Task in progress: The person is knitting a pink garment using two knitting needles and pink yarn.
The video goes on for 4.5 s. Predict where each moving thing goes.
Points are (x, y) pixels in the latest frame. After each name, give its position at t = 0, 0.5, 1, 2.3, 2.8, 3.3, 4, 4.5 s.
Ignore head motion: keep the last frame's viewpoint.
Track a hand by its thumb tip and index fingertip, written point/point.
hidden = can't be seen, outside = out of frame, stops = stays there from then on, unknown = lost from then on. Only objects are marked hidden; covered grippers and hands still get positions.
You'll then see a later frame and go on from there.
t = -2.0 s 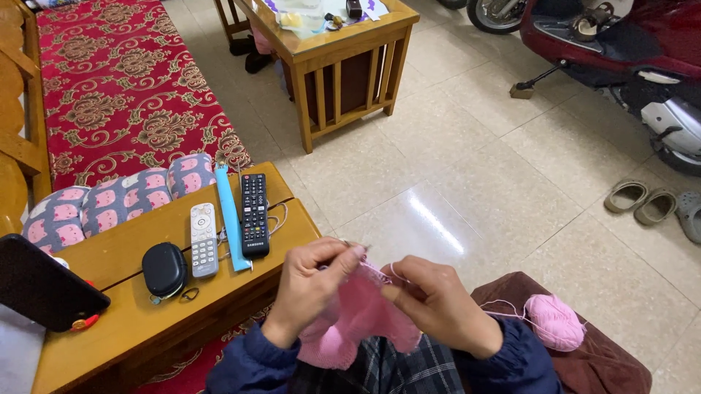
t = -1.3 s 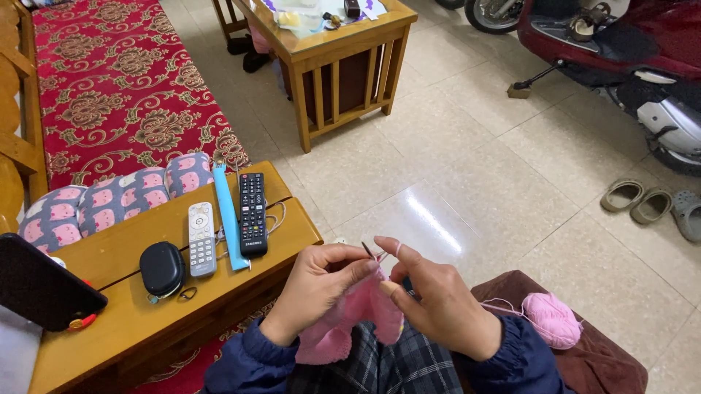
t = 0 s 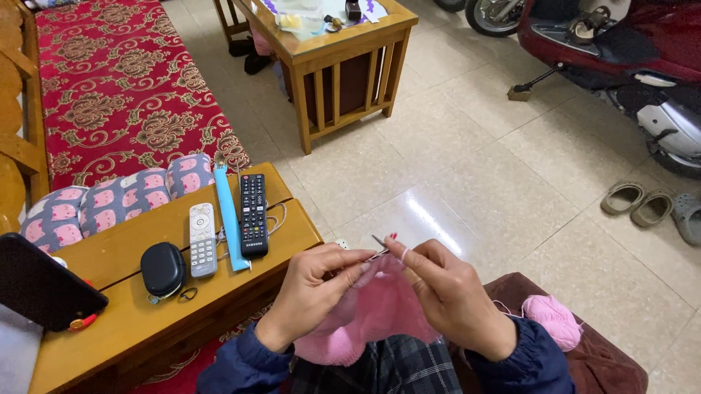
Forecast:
pink knitted garment: (366, 313) (362, 315) (346, 339) (365, 317) (363, 319) (365, 313) (362, 307) (362, 307)
metal knitting needle: (375, 256) (361, 251) hidden (363, 257) (364, 257) (365, 258) (365, 251) (366, 251)
metal knitting needle: (380, 243) (374, 257) hidden (374, 263) (379, 265) (377, 243) (390, 238) (390, 239)
left hand: (368, 269)/(375, 254) (359, 256)/(365, 251) (395, 291)/(398, 296) (361, 259)/(368, 256) (368, 267)/(377, 270) (372, 265)/(375, 255) (346, 272)/(365, 246) (357, 262)/(368, 247)
right hand: (420, 273)/(391, 241) (421, 274)/(386, 256) (395, 307)/(374, 280) (422, 279)/(385, 262) (409, 288)/(390, 251) (420, 277)/(386, 240) (415, 265)/(398, 237) (414, 267)/(399, 239)

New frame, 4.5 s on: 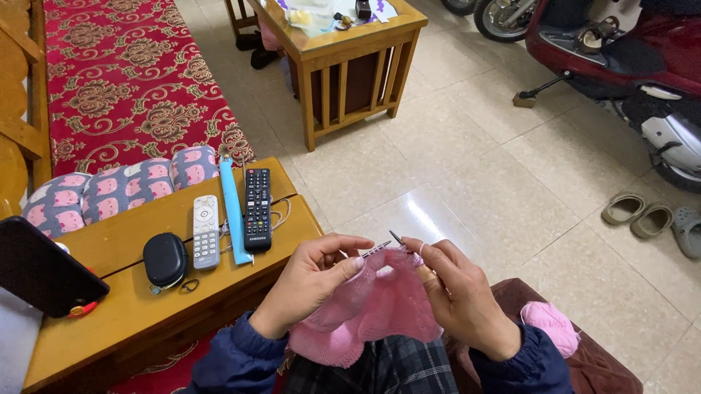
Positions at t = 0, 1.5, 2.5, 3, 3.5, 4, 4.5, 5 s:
pink knitted garment: (368, 306) (364, 314) (362, 319) (357, 333) (367, 314) (373, 322) (369, 314) (367, 315)
metal knitting needle: (373, 251) (372, 251) (376, 266) (375, 257) (375, 249) (376, 253) (378, 257) (371, 245)
metal knitting needle: (398, 240) (383, 258) (388, 272) (385, 265) (382, 259) (395, 256) (392, 262) (380, 252)
left hand: (365, 261)/(375, 246) (365, 254)/(379, 250) (372, 266)/(380, 269) (401, 295)/(407, 284) (372, 257)/(378, 250) (394, 275)/(401, 267) (378, 259)/(387, 257) (369, 252)/(376, 246)
right hand: (421, 268)/(407, 240) (426, 281)/(389, 254) (420, 282)/(396, 265) (397, 310)/(383, 253) (417, 280)/(390, 255) (402, 294)/(403, 233) (428, 278)/(394, 246) (426, 284)/(389, 252)

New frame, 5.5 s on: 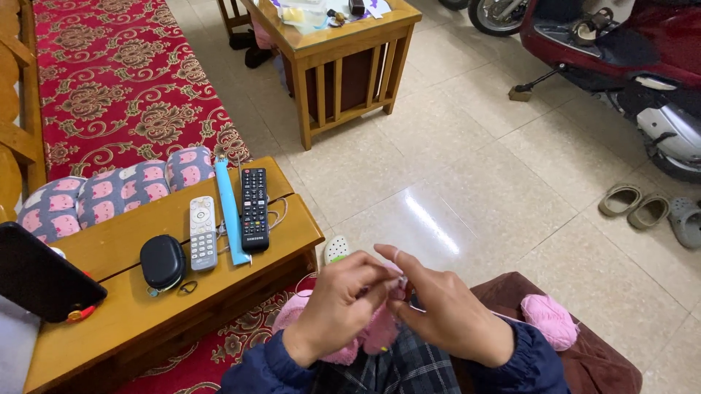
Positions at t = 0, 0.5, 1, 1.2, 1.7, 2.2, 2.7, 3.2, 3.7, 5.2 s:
pink knitted garment: (367, 328) (369, 309) (370, 313) (360, 335) (365, 311) (363, 308) (366, 315) (361, 314) stops
metal knitting needle: (380, 247) (384, 246) (376, 248) (380, 253) (388, 263) (385, 249) (371, 246) (380, 264) (383, 264) (368, 254)
left hand: (394, 284)/(403, 277) (373, 262)/(384, 255) (373, 259)/(378, 253) (393, 284)/(400, 279) (369, 255)/(373, 241) (366, 257)/(372, 242) (368, 253)/(375, 255) (371, 267)/(373, 257) (369, 261)/(372, 249) (363, 254)/(366, 245)
right hand: (395, 306)/(379, 245) (429, 279)/(393, 243) (405, 277)/(392, 236) (394, 303)/(376, 250) (398, 276)/(385, 255) (411, 271)/(391, 245) (401, 274)/(383, 249) (391, 286)/(383, 239) (397, 280)/(385, 246) (400, 281)/(370, 249)

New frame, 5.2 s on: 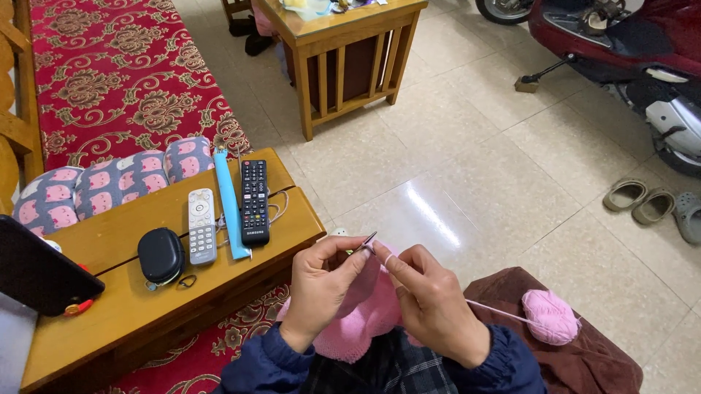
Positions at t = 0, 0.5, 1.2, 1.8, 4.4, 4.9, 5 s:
pink knitted garment: (363, 311) (364, 318) (367, 310) (375, 318) hidden hidden hidden
metal knitting needle: (366, 242) (376, 262) (374, 250) (368, 256) hidden hidden hidden
metal knitting needle: (372, 252) (383, 252) (387, 259) (399, 244) hidden hidden hidden
left hand: (368, 252)/(370, 242) (383, 269)/(387, 261) (377, 260)/(380, 249) (384, 267)/(386, 266) unknown
right hand: (405, 279)/(375, 247) (384, 281)/(384, 231) (411, 271)/(384, 247) (407, 265)/(394, 236) (613, 364)/(605, 364) (518, 308)/(550, 294) (535, 308)/(555, 304)

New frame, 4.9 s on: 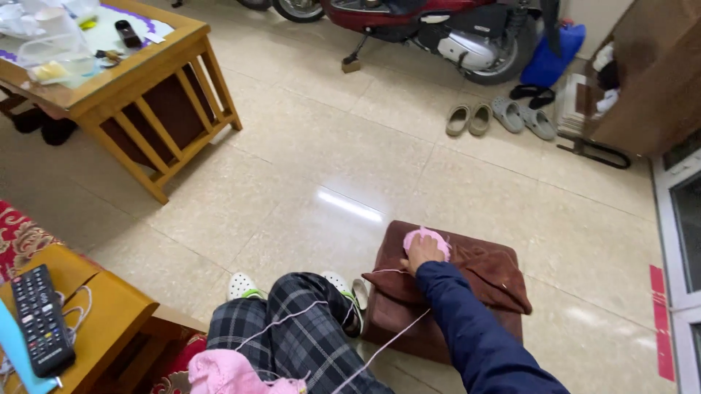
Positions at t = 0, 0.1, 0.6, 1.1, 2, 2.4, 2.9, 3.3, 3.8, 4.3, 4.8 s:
pink yarn ball: (426, 242) (429, 244) (321, 204) (185, 312) (157, 388) outside outside (296, 208) (269, 234) (369, 135) (415, 164)
metal knitting needle: hidden hidden hidden (148, 384) outside outside outside hidden hidden hidden hidden
right hand: (401, 261)/(418, 235) (414, 252)/(427, 240) (338, 216)/(321, 196) (204, 345)/(194, 305) (420, 195)/(413, 193) (517, 164)/(521, 167) (263, 313)/(236, 273) (312, 211)/(298, 190) (303, 213)/(285, 198) (393, 108)/(381, 96) (438, 140)/(421, 126)

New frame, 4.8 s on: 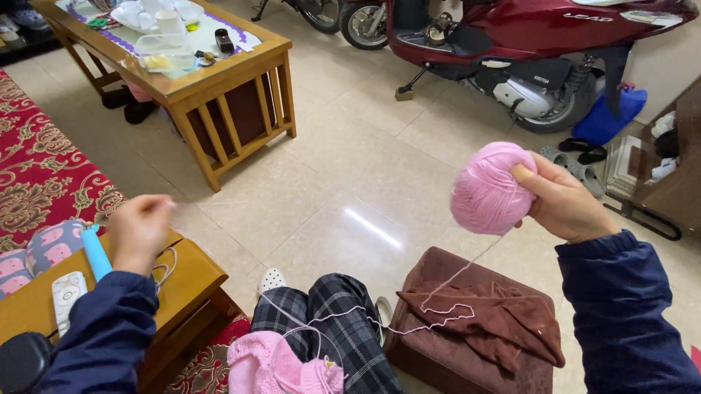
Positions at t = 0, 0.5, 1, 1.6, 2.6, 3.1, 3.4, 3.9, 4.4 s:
pink yarn ball: (493, 187) (414, 162) (464, 128) (378, 197) (470, 138) (438, 152) (500, 125) (488, 158) (440, 157)
left hand: (174, 205)/(172, 201) (379, 233)/(388, 235) (332, 238)/(336, 246) (352, 216)/(319, 143) (215, 203)/(212, 197) (336, 174)/(346, 185) (252, 173)/(258, 191) (153, 156)/(166, 167) (374, 222)/(386, 179)
right hand: (519, 169)/(503, 155) (458, 146)/(440, 130) (478, 159)/(477, 164) (413, 210)/(400, 207) (501, 122)/(502, 136) (465, 128)/(464, 133) (520, 123)/(505, 135) (519, 159)/(503, 147) (474, 141)/(457, 122)

